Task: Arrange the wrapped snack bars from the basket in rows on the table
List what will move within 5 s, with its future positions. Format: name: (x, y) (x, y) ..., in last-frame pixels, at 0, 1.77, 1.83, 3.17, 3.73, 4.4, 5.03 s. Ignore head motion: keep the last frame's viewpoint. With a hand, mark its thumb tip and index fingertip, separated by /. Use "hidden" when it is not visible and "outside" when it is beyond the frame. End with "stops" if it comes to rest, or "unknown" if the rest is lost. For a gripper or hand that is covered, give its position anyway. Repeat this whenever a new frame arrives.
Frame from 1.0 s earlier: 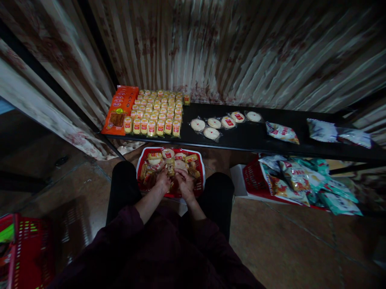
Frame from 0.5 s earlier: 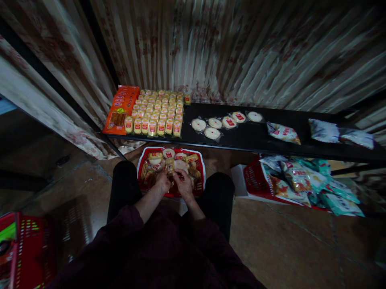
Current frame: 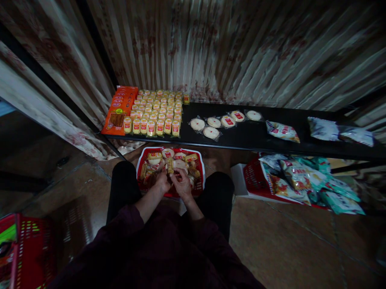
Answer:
yellow wrapped snack bar with red label: (170, 166) (184, 157) (186, 154) (196, 107) (193, 101) (190, 101) (189, 100)
left hand: (170, 167)/(170, 167) (179, 166)/(184, 159) (180, 164)/(184, 156) (195, 113)/(194, 110) (192, 105)/(192, 104) unknown

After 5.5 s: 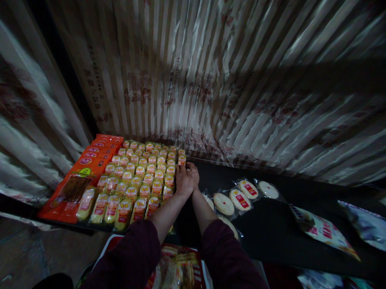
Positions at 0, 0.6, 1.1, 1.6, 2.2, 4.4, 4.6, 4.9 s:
yellow wrapped snack bar with red label: hidden hidden hidden hidden hidden (133, 277) (141, 287) outside
left hand: (191, 172)/(192, 164) (187, 169)/(186, 163) (192, 165)/(189, 161) (190, 167)/(189, 162) (189, 182)/(191, 182) outside/(133, 266) outside/(141, 281) outside
right hand: (184, 170)/(184, 165) (182, 168)/(181, 161) (183, 162)/(183, 158) (187, 162)/(187, 159) (187, 179)/(185, 176) outside/(131, 285) outside/(142, 288) outside

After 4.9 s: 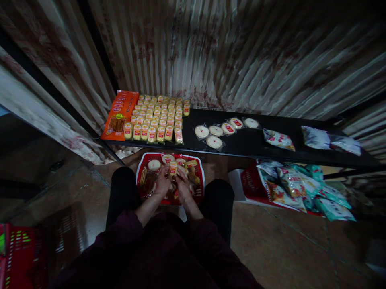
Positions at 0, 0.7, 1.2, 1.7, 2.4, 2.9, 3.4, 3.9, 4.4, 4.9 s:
yellow wrapped snack bar with red label: (173, 169) (175, 169) (178, 167) (178, 166) (176, 170) (174, 171) (175, 171) (174, 171) (181, 169) (184, 169)
left hand: (171, 175)/(172, 168) (172, 176)/(174, 168) (175, 174)/(175, 169) (177, 173)/(176, 169) (176, 174)/(176, 171) (173, 172)/(175, 172) (173, 174)/(174, 173) (177, 177)/(175, 173) (178, 181)/(177, 170) (180, 181)/(180, 171)
right hand: (174, 175)/(176, 169) (178, 175)/(179, 168) (178, 175)/(180, 168) (179, 175)/(181, 167) (183, 176)/(181, 169) (181, 177)/(177, 172) (180, 177)/(178, 169) (180, 179)/(178, 173) (179, 176)/(178, 172) (185, 174)/(183, 169)

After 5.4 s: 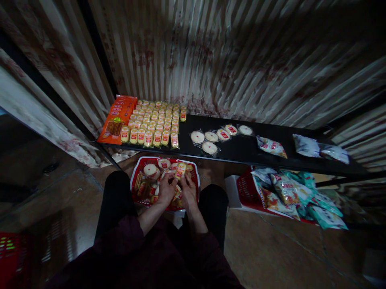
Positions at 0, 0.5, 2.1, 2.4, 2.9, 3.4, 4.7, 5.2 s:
yellow wrapped snack bar with red label: (180, 171) (184, 162) (189, 122) (188, 119) (186, 118) stops
left hand: (176, 180)/(175, 175) (179, 170)/(180, 166) (190, 126)/(189, 124) (189, 123)/(189, 122) (191, 121)/(193, 117) (196, 122)/(196, 118) unknown
right hand: (181, 176)/(180, 171) (184, 166)/(184, 162) (190, 127)/(190, 123) (189, 125)/(190, 120) (188, 124)/(187, 120) (187, 125)/(186, 122) (188, 123)/(185, 119) (190, 125)/(187, 121)

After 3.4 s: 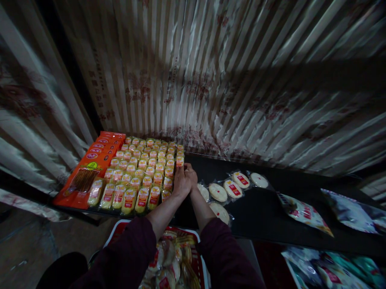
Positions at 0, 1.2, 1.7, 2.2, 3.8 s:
right hand: (183, 171)/(181, 167) (184, 169)/(180, 163) (186, 173)/(183, 167) (187, 187)/(180, 180) (146, 278)/(140, 269)

